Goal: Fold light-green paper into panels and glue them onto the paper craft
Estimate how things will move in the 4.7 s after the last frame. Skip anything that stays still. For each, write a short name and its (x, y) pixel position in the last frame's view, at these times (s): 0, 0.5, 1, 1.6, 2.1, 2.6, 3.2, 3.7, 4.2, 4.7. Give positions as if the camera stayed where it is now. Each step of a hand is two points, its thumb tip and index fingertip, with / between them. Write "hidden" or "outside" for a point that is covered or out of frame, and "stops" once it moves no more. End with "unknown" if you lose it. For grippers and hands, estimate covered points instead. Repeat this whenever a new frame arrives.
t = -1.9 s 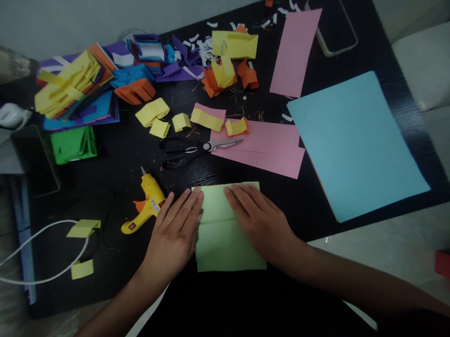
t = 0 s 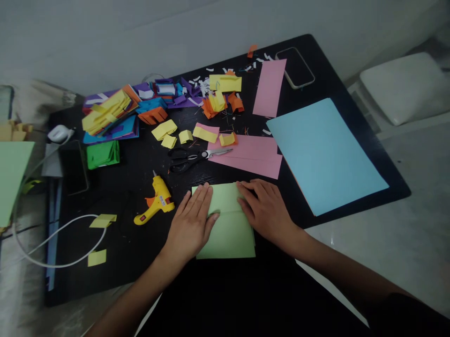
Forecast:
light-green folded paper craft: (224, 221) (223, 224) (217, 218) (215, 216) (224, 205) (225, 212) (225, 214) (222, 212) stops
left hand: (216, 213)/(214, 189) (194, 230)/(200, 218) (206, 263)/(212, 258) (189, 223)/(186, 212) (192, 188)/(199, 175) (192, 193)/(197, 191) (200, 208)/(206, 197) (206, 204)/(215, 188) (219, 212)/(214, 187) (216, 212)/(215, 189)
right hand: (241, 198)/(237, 184) (238, 201)/(226, 190) (221, 226)/(220, 198) (226, 228)/(224, 216) (214, 183)/(201, 174) (221, 177)/(216, 179) (228, 189)/(221, 188) (230, 193)/(219, 189) stops

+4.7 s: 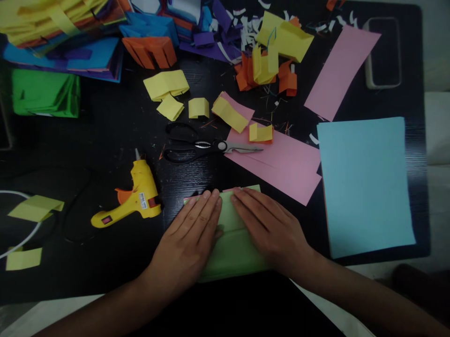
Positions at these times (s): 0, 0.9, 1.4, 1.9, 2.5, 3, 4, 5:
left hand: (217, 227)/(226, 201) (216, 228)/(226, 201) (215, 228)/(227, 201) (215, 227)/(222, 202) (217, 227)/(226, 201) (216, 227)/(226, 202) (208, 231)/(214, 206) (182, 242)/(189, 226)
right hand: (246, 214)/(230, 199) (242, 212)/(228, 194) (249, 208)/(243, 189) (253, 198)/(247, 187) (251, 186)/(247, 185) (251, 183)/(246, 187) (241, 211)/(222, 197) (243, 210)/(222, 195)

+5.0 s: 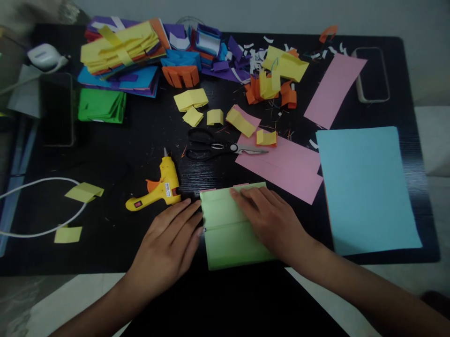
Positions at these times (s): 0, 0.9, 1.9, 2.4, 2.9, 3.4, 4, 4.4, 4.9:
left hand: (198, 229)/(205, 215) (214, 227)/(211, 209) (215, 234)/(210, 202) (223, 225)/(224, 200) (218, 220)/(225, 198) (221, 215)/(223, 199) (224, 214)/(229, 196) (224, 214)/(230, 196) (221, 213)/(233, 192)
right hand: (251, 203)/(233, 190) (250, 203)/(233, 191) (250, 205)/(234, 191) (249, 204)/(233, 189) (262, 197)/(255, 183) (261, 196)/(262, 178) (261, 195)/(260, 184) (261, 195)/(266, 180) (258, 198)/(247, 181)

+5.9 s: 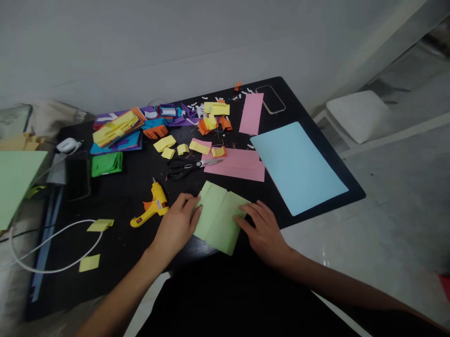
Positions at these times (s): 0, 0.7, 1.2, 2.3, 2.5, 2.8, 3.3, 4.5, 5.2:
light-green folded paper craft: (220, 217) (217, 213) (216, 213) (219, 214) (219, 214) (219, 214) (217, 213) (206, 212) (197, 217)
left hand: (201, 207)/(202, 199) (218, 217)/(217, 194) (217, 216)/(217, 194) (198, 212)/(191, 198) (202, 215)/(191, 203) (194, 213)/(191, 204) (196, 211)/(196, 205) (200, 215)/(203, 204) (208, 226)/(204, 214)
right hand: (252, 222)/(235, 217) (222, 222)/(217, 200) (221, 210)/(214, 192) (245, 197)/(249, 181) (237, 209)/(243, 188) (244, 207)/(240, 189) (239, 207)/(231, 194) (208, 226)/(214, 196) (207, 226)/(206, 214)

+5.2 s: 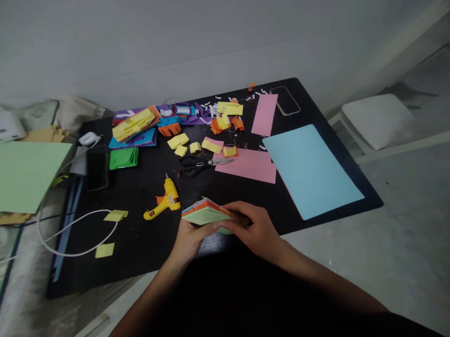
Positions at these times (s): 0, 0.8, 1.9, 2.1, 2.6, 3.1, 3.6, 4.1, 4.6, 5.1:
light-green folded paper craft: (209, 214) (217, 212) (230, 211) (228, 209) (224, 211) (227, 225) (226, 223) (226, 215) (221, 213) (221, 215)
left hand: (219, 223)/(215, 211) (199, 201)/(197, 200) (224, 212)/(223, 216) (222, 209)/(221, 208) (218, 200)/(216, 208) (226, 214)/(224, 217) (218, 205)/(223, 212) (218, 203)/(218, 204) (211, 202)/(211, 200) (214, 201)/(213, 198)
right hand: (219, 223)/(218, 211) (239, 207)/(237, 203) (229, 195)/(230, 186) (225, 207)/(226, 197) (222, 211)/(224, 199) (223, 210)/(224, 189) (225, 195)/(224, 181) (219, 198)/(212, 186) (216, 199)/(203, 185) (216, 198)/(219, 193)

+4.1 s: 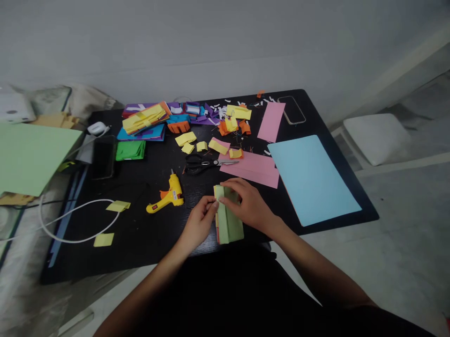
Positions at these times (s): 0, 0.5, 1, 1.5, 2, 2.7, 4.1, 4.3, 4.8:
light-green folded paper craft: (229, 214) (224, 212) (224, 213) (224, 213) (223, 209) (224, 205) (229, 193) stops
yellow hot glue gun: (172, 195) (172, 195) (172, 195) (172, 195) (172, 195) (172, 195) (177, 198) (183, 196) (187, 198)
left hand: (222, 201)/(221, 203) (215, 200)/(214, 199) (218, 200)/(216, 197) (220, 206)/(215, 197) (221, 204)/(214, 193) (220, 200)/(213, 190) (178, 208)/(177, 210) (185, 203)/(181, 211) (187, 207)/(179, 216)
right hand: (222, 197)/(217, 185) (220, 198)/(209, 183) (220, 196)/(224, 192) (225, 192)/(233, 184) (218, 216)/(219, 202) (226, 206)/(231, 205) (233, 195)/(234, 186) stops

